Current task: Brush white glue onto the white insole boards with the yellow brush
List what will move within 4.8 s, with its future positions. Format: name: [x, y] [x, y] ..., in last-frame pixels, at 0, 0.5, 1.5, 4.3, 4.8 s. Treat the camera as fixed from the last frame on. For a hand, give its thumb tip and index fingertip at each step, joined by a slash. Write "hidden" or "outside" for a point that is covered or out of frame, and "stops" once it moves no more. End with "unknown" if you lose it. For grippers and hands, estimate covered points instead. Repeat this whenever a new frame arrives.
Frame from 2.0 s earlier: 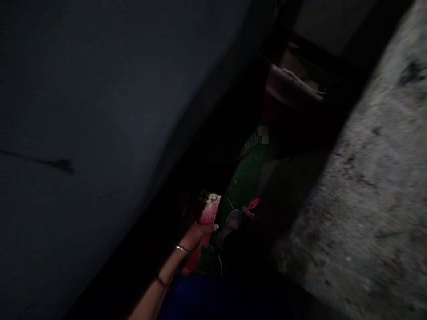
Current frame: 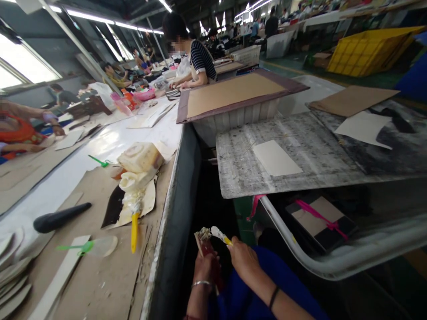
small yellow-handled knife coated in white glue: [226, 240] [218, 236] [222, 243] [217, 260] [218, 238]
left hand: [214, 252]/[210, 244] [215, 252]/[210, 243] [218, 243]/[217, 242] [210, 252]/[210, 252] [211, 258]/[208, 250]
right hand: [232, 245]/[230, 245] [226, 243]/[222, 242] [235, 252]/[229, 253] [224, 256]/[224, 261] [223, 249]/[223, 250]

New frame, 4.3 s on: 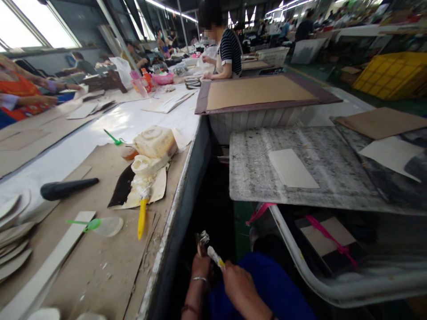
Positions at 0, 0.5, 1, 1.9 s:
small yellow-handled knife coated in white glue: [220, 261] [223, 239] [216, 251] [228, 229]
left hand: [211, 250]/[210, 250] [212, 257]/[209, 248] [214, 255]/[209, 246] [215, 246]/[215, 242]
right hand: [228, 259]/[227, 263] [228, 251]/[226, 252] [225, 254]/[222, 253] [233, 225]/[240, 229]

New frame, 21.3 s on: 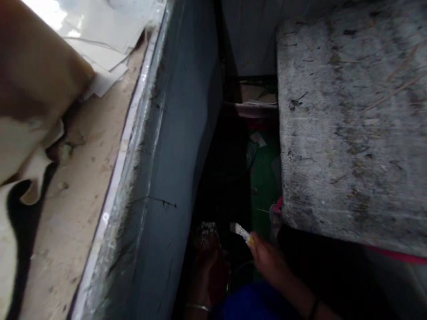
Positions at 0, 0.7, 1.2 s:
red flat scraper with glue-crusted end: [212, 258] [210, 254] [207, 248]
small yellow-handled knife coated in white glue: [249, 239] [244, 237] [246, 249]
left hand: [218, 247]/[217, 246] [220, 243]/[216, 242] [217, 239]/[214, 236]
right hand: [254, 245]/[250, 244] [249, 247]/[245, 234] [256, 251]/[246, 247]

